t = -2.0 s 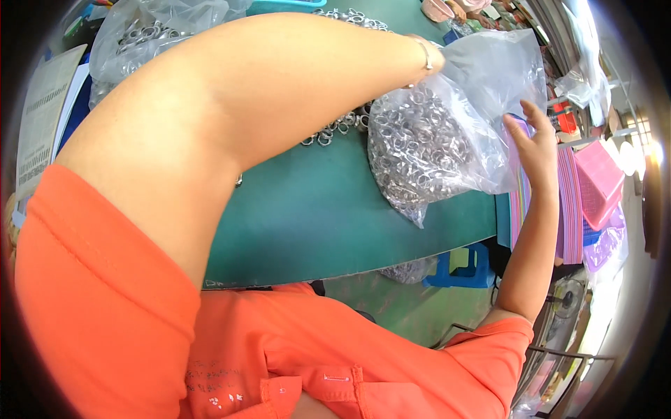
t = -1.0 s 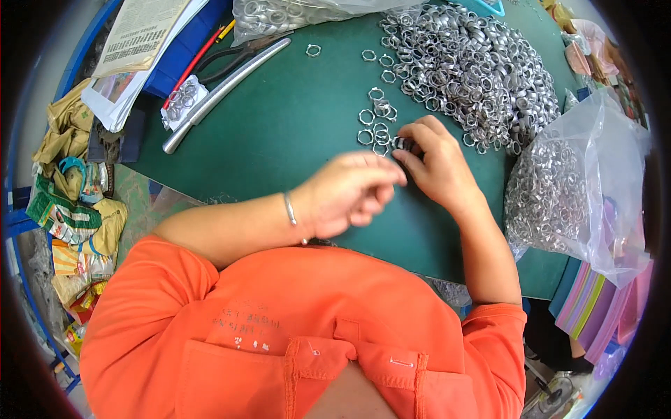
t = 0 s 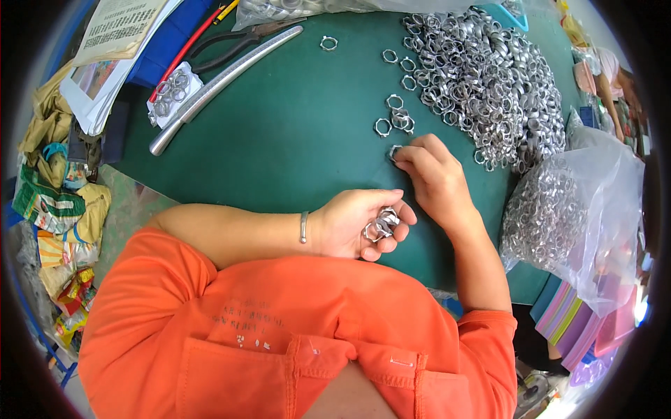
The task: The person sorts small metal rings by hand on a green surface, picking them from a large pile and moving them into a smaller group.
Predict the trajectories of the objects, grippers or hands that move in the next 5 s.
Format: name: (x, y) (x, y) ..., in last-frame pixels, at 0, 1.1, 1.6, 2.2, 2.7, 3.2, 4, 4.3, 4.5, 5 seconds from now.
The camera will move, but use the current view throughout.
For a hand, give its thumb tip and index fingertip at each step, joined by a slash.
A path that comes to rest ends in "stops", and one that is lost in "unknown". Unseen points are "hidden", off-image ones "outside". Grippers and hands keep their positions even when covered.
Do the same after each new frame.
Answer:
handful of silver metal rings: (382, 224) (385, 219) (387, 214) (388, 209) (379, 208) (377, 213) (385, 243) (390, 257) stops
small cluster of silver rings: hidden hidden hidden hidden hidden (409, 164) (399, 177) stops
left hand: (395, 188)/(409, 219) (391, 176)/(415, 208) (399, 183)/(414, 199) (397, 170)/(419, 196) (393, 172)/(409, 192) (389, 177)/(407, 196) (407, 200)/(427, 236) (414, 228)/(421, 252) (413, 220)/(424, 250) (413, 222)/(421, 252)
right hand: (406, 162)/(404, 157) (410, 130)/(414, 141) (396, 119)/(400, 103) (404, 79)/(393, 70) (383, 65)/(379, 42) (405, 189)/(410, 152) (449, 221)/(459, 215) (464, 187)/(466, 172) (453, 181)/(457, 171) (443, 209)/(443, 195)

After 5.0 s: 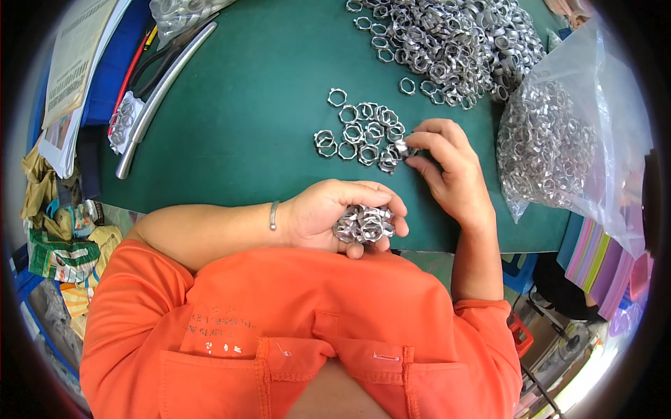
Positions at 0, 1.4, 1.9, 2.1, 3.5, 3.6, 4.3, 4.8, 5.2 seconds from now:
handful of silver metal rings: (364, 224) (362, 230) (362, 229) (362, 230) (365, 228) (365, 228) (351, 208) (363, 227) (366, 228)
left hand: (380, 180)/(398, 213) (382, 195)/(392, 214) (384, 196)/(394, 215) (386, 197)/(395, 218) (387, 196)/(398, 216) (386, 192)/(398, 215) (366, 163)/(399, 186) (384, 185)/(400, 218) (390, 186)/(404, 221)
right hand: (417, 159)/(411, 142) (399, 164)/(404, 146) (394, 141)/(385, 111) (400, 141)/(396, 120) (387, 182)/(381, 136) (387, 190)/(384, 154) (350, 220)/(359, 211) (402, 166)/(406, 154) (378, 156)/(371, 134)

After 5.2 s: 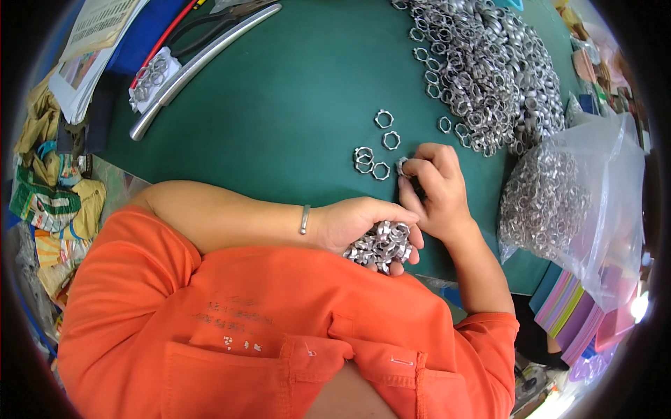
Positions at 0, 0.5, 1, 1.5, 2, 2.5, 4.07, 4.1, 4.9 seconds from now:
handful of silver metal rings: (380, 245) (381, 258) (376, 254) (395, 187) (621, 214) hidden hidden hidden hidden
small cluster of silver rings: (375, 157) (367, 157) (411, 156) (405, 175) (399, 193) hidden hidden hidden hidden
left hand: (410, 212)/(416, 246) (420, 232)/(415, 268) (410, 229)/(412, 257) (409, 133)/(429, 161) (645, 180)/(638, 188) (589, 260)/(593, 238) (379, 101)/(393, 61) (376, 109)/(390, 64) (423, 185)/(431, 210)
right hand: (402, 181)/(403, 160) (366, 196)/(354, 164) (394, 165)/(408, 121) (392, 200)/(395, 178) (389, 211)/(398, 196) (406, 203)/(423, 211) (418, 139)/(435, 100) (443, 137)/(450, 110) (472, 152)/(476, 145)

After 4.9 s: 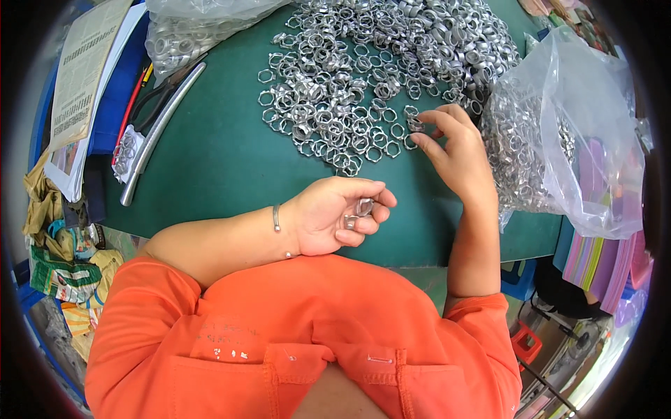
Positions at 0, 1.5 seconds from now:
right hand: (422, 130)/(424, 122) (411, 146)/(405, 129)

